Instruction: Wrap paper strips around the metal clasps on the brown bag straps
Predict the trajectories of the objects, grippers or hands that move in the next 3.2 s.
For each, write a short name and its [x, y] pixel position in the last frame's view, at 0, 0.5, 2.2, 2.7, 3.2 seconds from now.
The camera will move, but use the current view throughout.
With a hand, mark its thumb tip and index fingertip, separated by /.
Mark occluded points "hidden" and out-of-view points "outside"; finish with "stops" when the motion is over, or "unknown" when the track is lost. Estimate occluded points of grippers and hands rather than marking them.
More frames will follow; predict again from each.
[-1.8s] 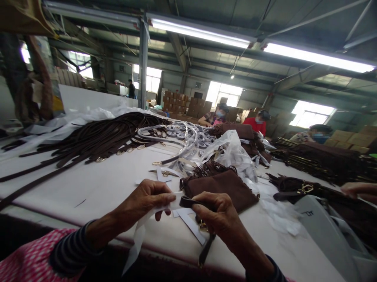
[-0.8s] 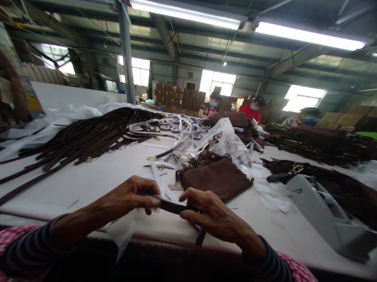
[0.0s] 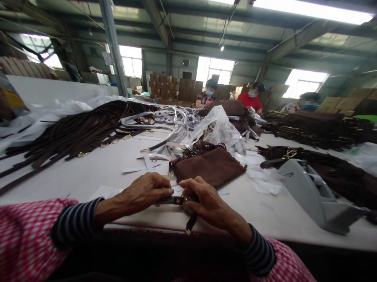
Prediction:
brown wrist strap with clasp: [171, 201] [178, 198] [172, 200] [175, 194] [155, 206]
long white paper strip: [109, 193] [174, 203] [176, 191] [176, 187] [150, 208]
left hand: [174, 193]/[169, 202] [187, 193]/[178, 203] [176, 192]/[170, 200] [165, 189]/[172, 198] [144, 198]/[141, 204]
right hand: [187, 205]/[179, 186] [187, 198]/[181, 182] [178, 201]/[179, 202] [179, 200]/[181, 199] [181, 195]/[182, 200]

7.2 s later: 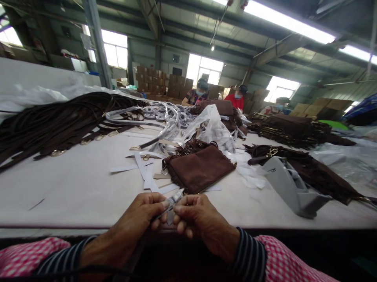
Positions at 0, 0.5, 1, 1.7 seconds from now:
brown wrist strap with clasp: [169, 204] [168, 206] [174, 206] [173, 214]
long white paper strip: [173, 201] [172, 202] [179, 200] [178, 210]
left hand: [173, 202]/[166, 213] [173, 204]/[166, 199] [177, 206]/[170, 200] [184, 204]/[174, 215]
right hand: [172, 208]/[178, 214] [173, 212]/[176, 210] [177, 199]/[181, 205] [179, 198]/[176, 184]

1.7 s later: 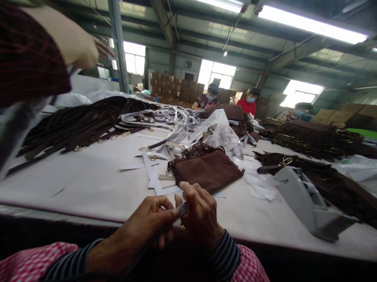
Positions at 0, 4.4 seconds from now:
right hand: [180, 200]/[178, 185] [276, 169]/[276, 172]

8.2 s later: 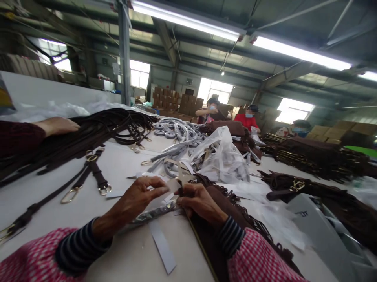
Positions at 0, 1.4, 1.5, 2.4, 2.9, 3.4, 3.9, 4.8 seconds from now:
brown fringed bag: [227, 227] [220, 232] [220, 233] [216, 235] [223, 233] [225, 228] [220, 218] [225, 213]
short white paper strip: [172, 186] [164, 193] [163, 194] [158, 197] [165, 200] [172, 199] [175, 199] [174, 197]
left hand: [170, 190]/[170, 195] [165, 196]/[155, 203] [162, 196]/[153, 203] [157, 200]/[149, 205] [164, 201]/[160, 208] [168, 205]/[160, 212] [174, 205]/[170, 206] unknown
right hand: [176, 200]/[176, 198] [179, 195]/[180, 202] [177, 197]/[179, 204] [170, 205]/[175, 210] [168, 208]/[171, 213] [182, 210]/[175, 196] [184, 208]/[177, 195] [177, 209]/[176, 203]

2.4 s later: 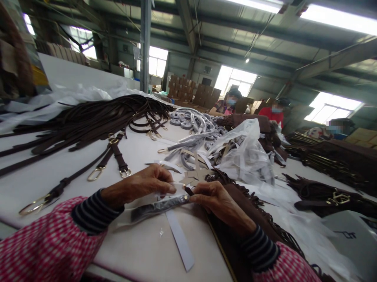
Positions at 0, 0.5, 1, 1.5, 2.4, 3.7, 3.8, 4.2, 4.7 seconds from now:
brown fringed bag: [239, 239] [246, 238] [247, 232] [243, 221] [249, 216] stops
short white paper strip: [177, 189] [184, 192] [191, 192] [193, 192] [192, 190] [191, 193] stops
left hand: [176, 191]/[168, 195] [184, 193]/[178, 200] [187, 198]/[178, 204] [194, 198]/[188, 198] unknown
right hand: [190, 198]/[195, 205] [187, 201]/[189, 206] [200, 204]/[194, 189] [202, 203]/[196, 189] [194, 202]/[194, 196] [196, 202]/[194, 202] stops

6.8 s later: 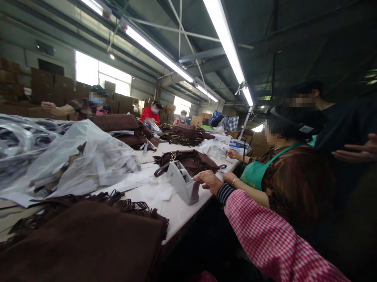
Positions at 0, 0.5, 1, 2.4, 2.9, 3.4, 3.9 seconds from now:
piece of clear tape: hidden [196, 183] [171, 201] outside hidden hidden hidden
right hand: [194, 177]/[195, 179] [199, 186]/[202, 189] [167, 202]/[175, 206] outside outside outside outside

